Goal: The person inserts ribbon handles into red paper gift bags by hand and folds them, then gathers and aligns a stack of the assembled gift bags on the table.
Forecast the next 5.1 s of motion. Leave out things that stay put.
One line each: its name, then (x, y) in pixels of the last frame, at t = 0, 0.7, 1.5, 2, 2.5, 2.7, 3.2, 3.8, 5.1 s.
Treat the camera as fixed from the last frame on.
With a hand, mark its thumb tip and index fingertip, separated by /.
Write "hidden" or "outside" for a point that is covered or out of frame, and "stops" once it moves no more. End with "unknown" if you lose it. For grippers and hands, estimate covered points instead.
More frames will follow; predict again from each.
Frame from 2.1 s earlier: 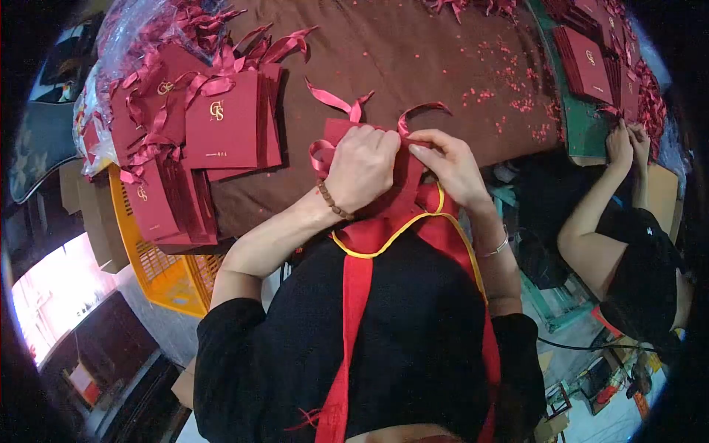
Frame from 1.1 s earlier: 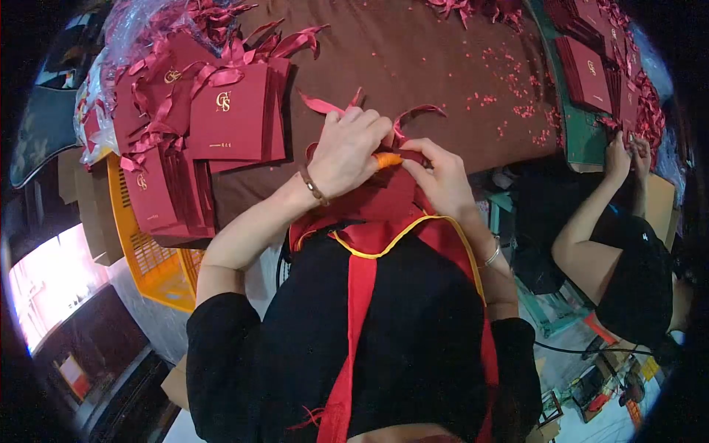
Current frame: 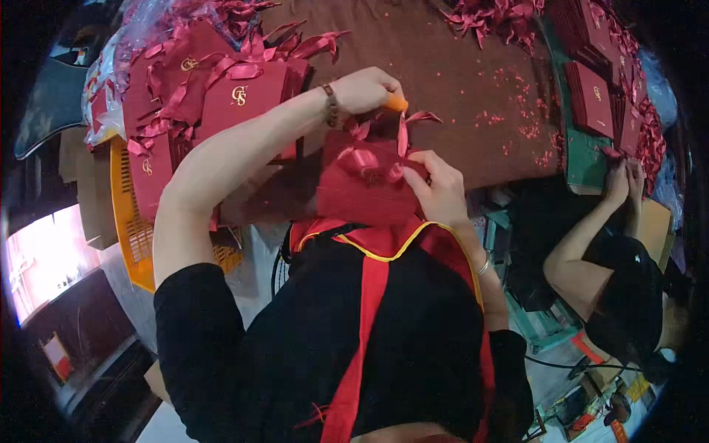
red gift bag with ribbon handles: (370, 183) (369, 183) (365, 178) (394, 138) (404, 157) (393, 143) (232, 105) (241, 104) hidden
thick stack of red gift bags: (250, 105) (250, 105) (250, 105) (250, 105) (250, 105) (250, 105) (250, 105) (257, 116) (315, 65)
left hand: (402, 108)/(398, 114) (408, 122)/(400, 124) (409, 76)/(408, 81) (363, 94)/(357, 65) (382, 140)/(378, 107) (359, 170)/(363, 115) (249, 140)/(246, 97) (248, 116)/(232, 97) (283, 78)/(261, 34)
right hand: (406, 171)/(410, 160) (406, 171)/(410, 157) (395, 186)/(400, 143) (425, 148)/(451, 107) (442, 140)/(451, 126) (441, 119)/(456, 98) (309, 117)/(319, 96) (259, 88)/(275, 71) (364, 161)/(366, 162)

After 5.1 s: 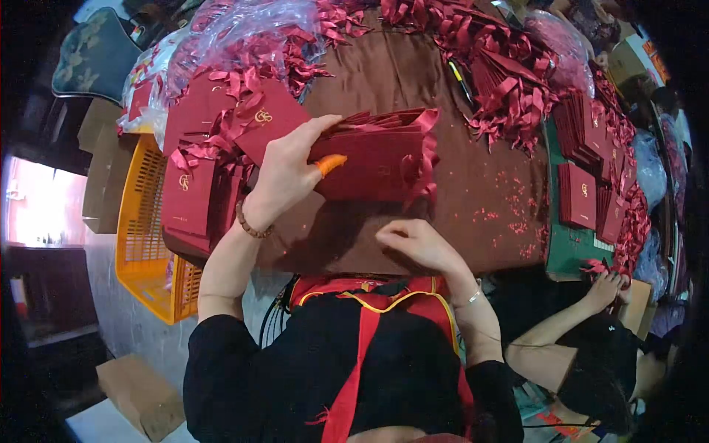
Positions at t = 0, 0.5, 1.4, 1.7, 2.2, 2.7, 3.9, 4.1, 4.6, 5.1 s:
thick stack of red gift bags: (371, 157) (384, 169) (392, 175) (384, 172) (375, 181) (377, 191) (347, 189) (328, 185) (304, 192) (304, 216)
small bunch of red gift bags: (268, 122) (268, 122) (268, 122) (268, 122) (268, 122) (268, 122) (268, 122) (268, 122) (265, 135) (283, 129)
left hand: (342, 158)/(336, 117) (360, 188)/(344, 121) (360, 190)/(369, 159) (357, 199)/(325, 116) (364, 198)/(340, 147) (361, 196)/(359, 179) (322, 205)/(314, 181) (297, 203)/(282, 185) (285, 212)/(273, 190) (292, 231)/(287, 203)
right hand: (382, 237)/(381, 239) (435, 173)/(427, 168) (449, 171)/(453, 161) (444, 127)/(420, 111) (461, 171)/(418, 137) (398, 201)/(399, 182) (350, 183)/(348, 167) (352, 165)/(316, 138) (282, 122)/(303, 86) (300, 110)/(294, 105)

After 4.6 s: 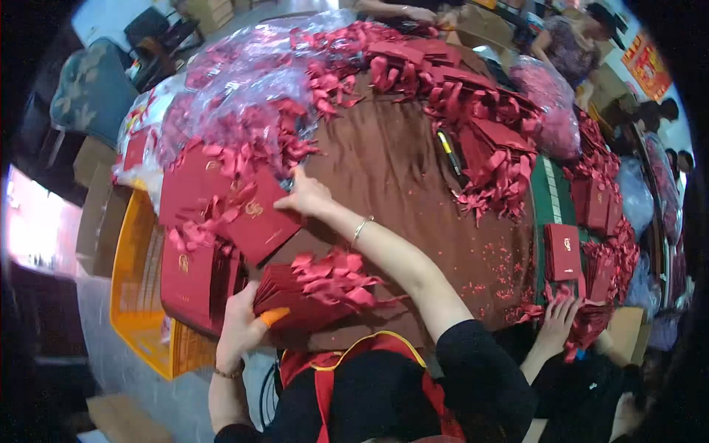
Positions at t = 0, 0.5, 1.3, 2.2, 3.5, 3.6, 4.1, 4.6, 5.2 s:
thick stack of red gift bags: (305, 297) (315, 314) (374, 276) (350, 248) (342, 254) (346, 259) (348, 269) (345, 270) (342, 273)
small bunch of red gift bags: (260, 218) (277, 222) (352, 283) hidden hidden hidden hidden hidden hidden
left hand: (287, 310)/(275, 288) (294, 325)/(288, 299) (337, 285)/(318, 239) (323, 253)/(343, 218) (254, 253)/(239, 223) (181, 252)/(161, 233) (178, 280)/(170, 266) (178, 290)/(170, 271) (189, 288)/(175, 282)
right hand: (277, 208)/(296, 167) (295, 202)/(289, 194) (395, 268)/(368, 258) (341, 335)/(337, 320) (349, 253)/(361, 229) (350, 258)/(360, 234) (353, 270)/(366, 245) stops

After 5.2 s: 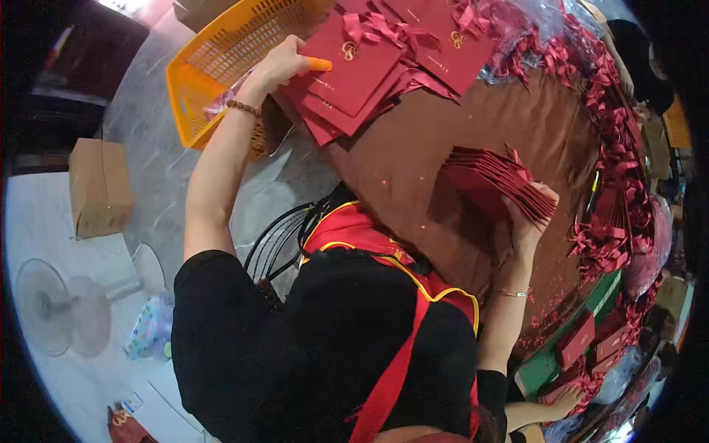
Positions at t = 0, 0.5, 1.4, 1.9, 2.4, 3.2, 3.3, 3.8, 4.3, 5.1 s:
thick stack of red gift bags: (496, 186) (495, 183) (488, 178) (487, 185) (497, 177) (484, 175) stops
small bunch of red gift bags: (346, 66) (349, 50) (479, 107) (493, 153) hidden hidden hidden hidden hidden hidden
small bunch of red gift bags: hidden (344, 58) (344, 58) (344, 58) (344, 58) (344, 71) (345, 77) (340, 40) (352, 64) (377, 46)
left hand: (326, 66)/(306, 52) (321, 40)/(327, 29) (461, 111)/(467, 71) (479, 153)/(494, 135) (472, 191)/(495, 147) (331, 58)/(307, 52) (332, 71)/(305, 59) (315, 32)/(325, 29) (329, 55)/(336, 48) (349, 30)/outside
right hand: (506, 196)/(534, 187) (504, 195)/(533, 187) (491, 190)/(523, 175) (489, 188)/(531, 174) (492, 179)/(538, 168) (493, 189)/(526, 169) stops

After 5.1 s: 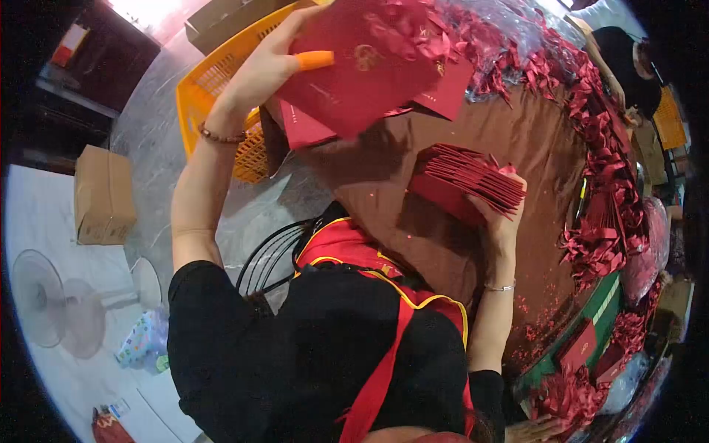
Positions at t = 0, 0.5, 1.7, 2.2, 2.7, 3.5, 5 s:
thick stack of red gift bags: (465, 184) (463, 201) (471, 185) (476, 182) (479, 187) (479, 189) (494, 203)
small bunch of red gift bags: (357, 66) (486, 151) (474, 155) hidden hidden hidden hidden
left hand: (333, 53)/(337, 15) (457, 151)/(509, 121) (422, 105)/(452, 108) (432, 209)/(450, 110) (455, 198)/(466, 125) (464, 193)/(464, 128) (493, 190)/(527, 177)
right hand: (471, 193)/(503, 173) (469, 214)/(498, 192) (465, 213)/(515, 171) (467, 205)/(529, 170) (537, 217)/(529, 177) (531, 200)/(525, 176) (490, 212)/(524, 194)

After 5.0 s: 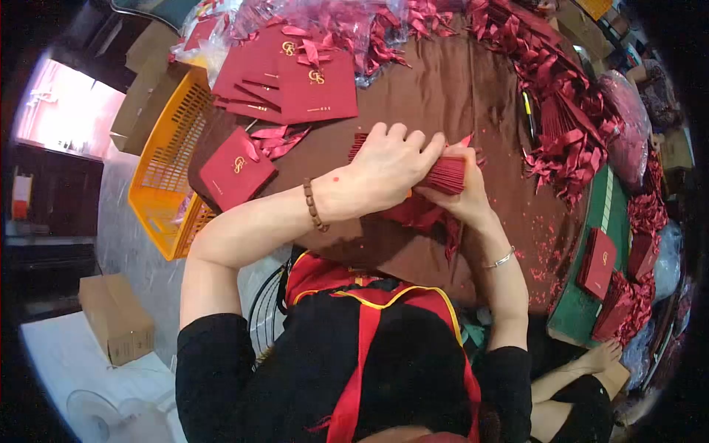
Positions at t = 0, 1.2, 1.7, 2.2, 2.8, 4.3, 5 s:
thick stack of red gift bags: (414, 181) (426, 172) (416, 180) (399, 198) (402, 175) (407, 151) (406, 176)
left hand: (406, 169)/(434, 137) (415, 180)/(405, 134) (396, 199)/(384, 160) (376, 202)/(381, 166) (400, 184)/(405, 138) (418, 145)/(419, 109) (411, 169)/(405, 135)
right hand: (417, 190)/(444, 153) (452, 206)/(452, 180) (457, 219)/(477, 174) (461, 214)/(436, 197) (450, 191)/(446, 156) (443, 173)/(444, 141) (448, 171)/(449, 151)

